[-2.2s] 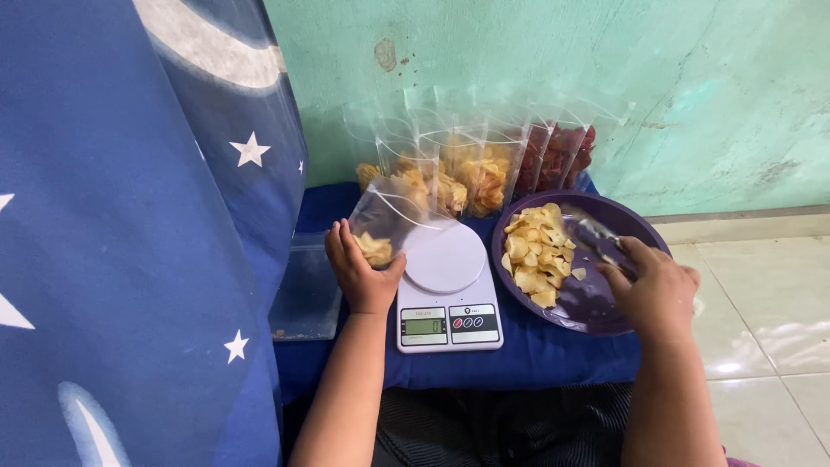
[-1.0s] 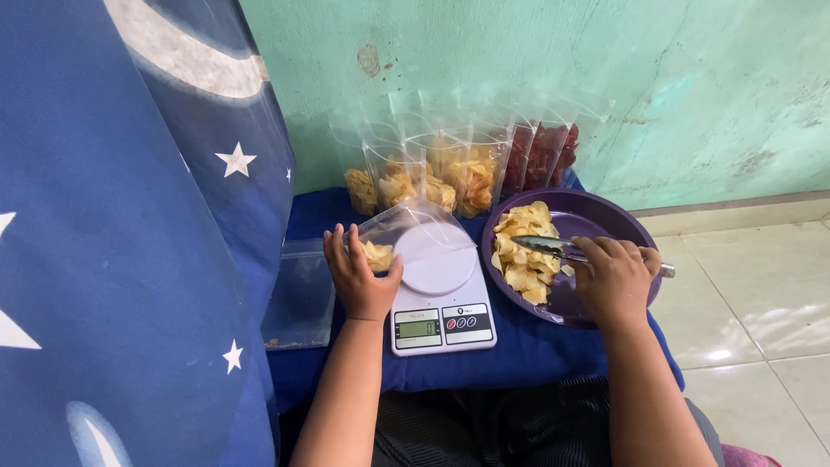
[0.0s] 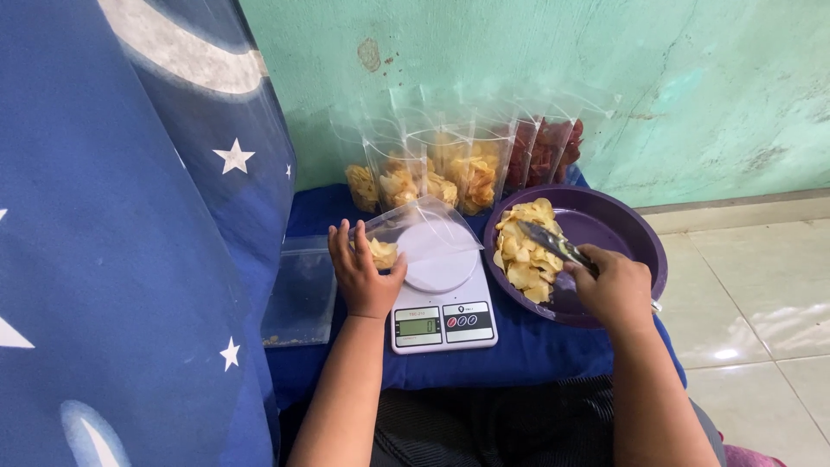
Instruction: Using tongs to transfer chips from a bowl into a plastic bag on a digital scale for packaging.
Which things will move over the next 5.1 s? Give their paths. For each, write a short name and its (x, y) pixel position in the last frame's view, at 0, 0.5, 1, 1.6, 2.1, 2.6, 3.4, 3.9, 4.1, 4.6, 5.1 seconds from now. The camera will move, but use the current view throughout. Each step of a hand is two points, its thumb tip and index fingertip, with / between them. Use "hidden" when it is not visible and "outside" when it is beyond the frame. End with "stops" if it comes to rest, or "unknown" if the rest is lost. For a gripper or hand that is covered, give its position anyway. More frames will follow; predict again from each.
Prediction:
clear zip bag with chips: (414, 237) (424, 239) (432, 234) (407, 223) (415, 219) (420, 223) (429, 233) (430, 243) (431, 244) (363, 221) (380, 214)
metal tongs: (581, 262) (575, 249) (579, 247) (620, 269) (606, 267) (609, 262) (595, 257) (573, 263) (566, 264) (621, 261) (668, 290)
left hand: (402, 252)/(362, 221) (404, 254)/(376, 222) (415, 265)/(388, 223) (401, 257)/(359, 224) (403, 259)/(368, 227) (407, 260)/(373, 227) (411, 262)/(382, 228) (410, 263)/(391, 231) (413, 264)/(393, 231) (392, 249)/(334, 228) (396, 252)/(342, 226)
right hand: (570, 268)/(582, 253) (560, 254)/(577, 235) (567, 252)/(576, 232) (613, 292)/(603, 259) (591, 281)/(588, 259) (606, 275)/(591, 253) (593, 274)/(596, 243) (568, 275)/(571, 260) (561, 280)/(566, 263) (614, 278)/(620, 243) (671, 302)/(655, 277)

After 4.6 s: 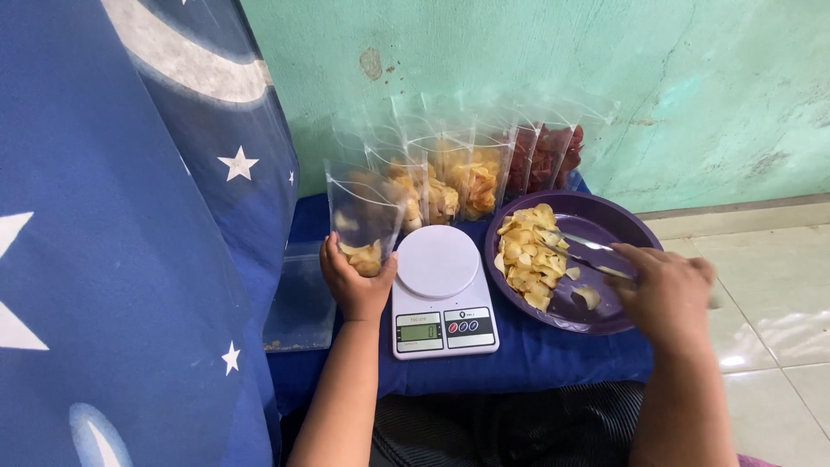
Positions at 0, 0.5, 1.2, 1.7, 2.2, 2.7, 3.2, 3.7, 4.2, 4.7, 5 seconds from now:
clear zip bag with chips: (363, 227) (379, 220) (384, 222) (387, 221) (412, 237) (424, 246) (430, 250) (433, 251) (383, 223) (426, 223) (428, 225)
metal tongs: (620, 265) (667, 293) (625, 292) (640, 302) (638, 297) (569, 273) (568, 273) (564, 273) (586, 251) (597, 253) (602, 253)
left hand: (392, 255)/(334, 235) (396, 258)/(342, 232) (397, 259)/(344, 232) (398, 260)/(345, 233) (405, 264)/(361, 233) (407, 265)/(371, 236) (412, 268)/(386, 235) (415, 271)/(391, 236) (410, 259)/(347, 231) (465, 266)/(388, 212) (350, 249)/(330, 236)
right hand: (614, 282)/(619, 246) (671, 305)/(655, 280) (617, 310)/(617, 280) (627, 315)/(629, 300) (629, 309)/(631, 294) (573, 289)/(572, 267) (581, 285)/(571, 273) (562, 288)/(563, 265) (579, 269)/(593, 240) (588, 275)/(606, 241) (594, 276)/(613, 241)

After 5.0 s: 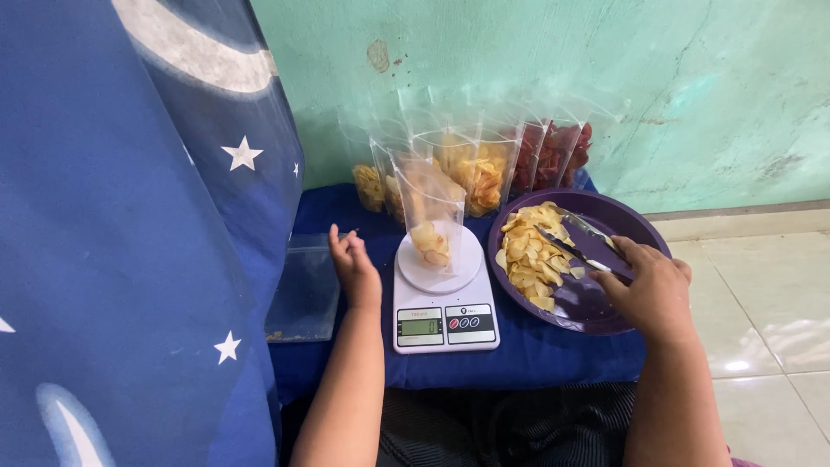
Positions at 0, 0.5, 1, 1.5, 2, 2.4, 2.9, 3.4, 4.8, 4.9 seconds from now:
clear zip bag with chips: (432, 221) (432, 221) (432, 221) (432, 221) (430, 217) (401, 220) (433, 224) (437, 231) (418, 230) (421, 232)
metal tongs: (607, 253) (604, 257) (611, 262) (591, 270) (575, 285) (607, 275) (605, 242) (574, 253) (610, 258) (610, 254)
yellow chip: hidden hidden hidden hidden hidden hidden (536, 197) (497, 217) hidden hidden
left hand: (354, 242)/(335, 228) (349, 240)/(356, 235) (352, 240)/(358, 237) (454, 266)/(387, 210) (468, 258)/(394, 204) (414, 247)/(358, 215) (408, 253)/(394, 223) (417, 258)/(402, 223) (395, 253)/(367, 222) (398, 254)/(371, 222)
right hand: (597, 276)/(618, 241) (594, 278)/(611, 242) (598, 278)/(610, 239) (577, 283)/(578, 254) (563, 298)/(572, 273) (593, 284)/(602, 264) (597, 263)/(617, 239) (563, 269)/(582, 245) (599, 261)/(607, 232) (597, 260)/(604, 235)

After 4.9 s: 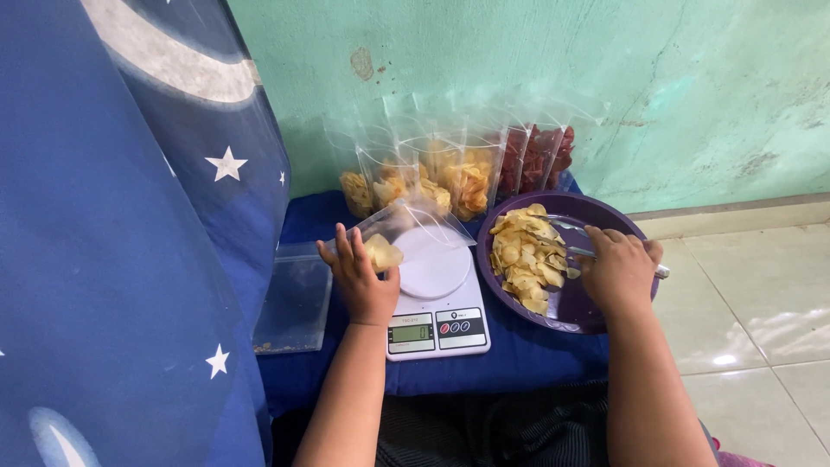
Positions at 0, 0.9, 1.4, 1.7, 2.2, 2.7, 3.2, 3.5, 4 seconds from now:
clear zip bag with chips: (409, 233) (411, 227) (379, 226) (362, 220) (386, 226) (406, 228) (426, 238) stops
metal tongs: (595, 249) (549, 252) (543, 248) (591, 242) (582, 244) (577, 241) (559, 260) (560, 260) (552, 257)
yellow chip: hidden hidden hidden hidden hidden (504, 207) (496, 225) (497, 229) (480, 235)
left hand: (385, 257)/(357, 225) (385, 260)/(367, 224) (387, 260)/(343, 226) (380, 256)/(323, 232) (383, 258)/(341, 228) (384, 259)/(354, 226) (398, 261)/(381, 227) stops
right hand: (583, 256)/(588, 230) (542, 270)/(555, 249) (530, 273)/(547, 243) (581, 257)/(604, 226) (571, 254)/(579, 226) (576, 258)/(582, 238) (560, 275)/(559, 252) (561, 276)/(558, 253) (550, 278)/(554, 253)

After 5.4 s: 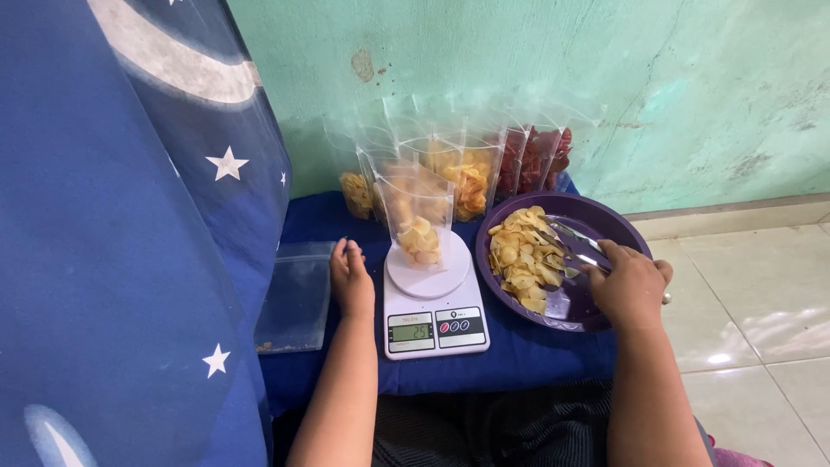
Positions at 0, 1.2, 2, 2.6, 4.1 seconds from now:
clear zip bag with chips: (418, 215) (418, 215) (418, 215) (415, 217) (418, 253)
metal tongs: (597, 259) (606, 265) (586, 254) (587, 249) (541, 264)
yellow chip: hidden hidden (528, 212) (527, 206) (470, 245)
left hand: (351, 243)/(343, 241) (367, 251)/(364, 250) (370, 249)/(366, 248) (457, 252)/(369, 214) (390, 265)/(364, 233)
right hand: (589, 268)/(601, 244) (599, 277)/(609, 252) (586, 268)/(592, 255) (587, 263)/(596, 249) (539, 281)/(546, 257)

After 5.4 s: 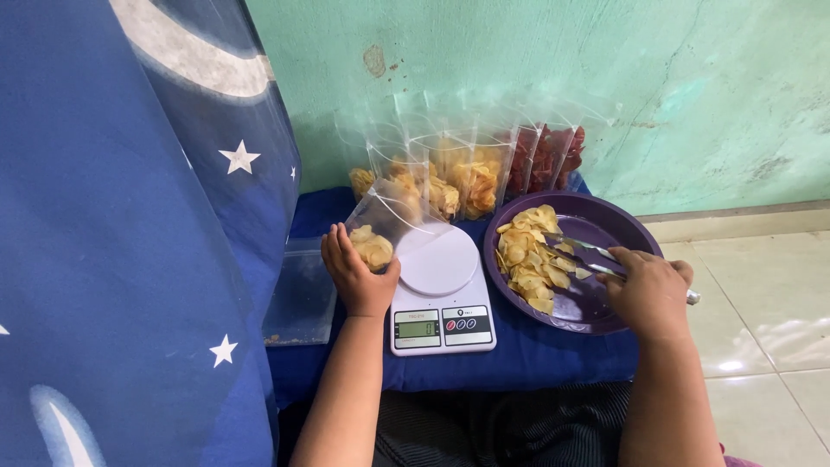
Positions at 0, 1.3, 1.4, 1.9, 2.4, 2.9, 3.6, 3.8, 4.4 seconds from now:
clear zip bag with chips: (388, 227) (400, 231) (403, 231) (418, 239) (363, 229) (386, 229) (403, 233) (411, 234) (432, 233)
metal tongs: (615, 266) (614, 266) (609, 262) (549, 264) (581, 249) (607, 263) (605, 259) (598, 251) (569, 254)
yellow chip: hidden hidden hidden hidden hidden hidden hidden (525, 211) (492, 211)
left hand: (392, 254)/(342, 226) (395, 256)/(353, 225) (396, 257)/(355, 225) (399, 257)/(369, 224) (386, 255)/(329, 231) (392, 256)/(342, 227) (393, 257)/(355, 223) (397, 259)/(365, 223) (405, 260)/(385, 225)
right hand: (600, 281)/(615, 252) (605, 274)/(620, 259) (603, 274)/(617, 253) (539, 282)/(552, 257) (571, 263)/(586, 245) (591, 274)/(604, 250) (596, 268)/(606, 248) (592, 263)/(604, 244) (555, 265)/(576, 245)

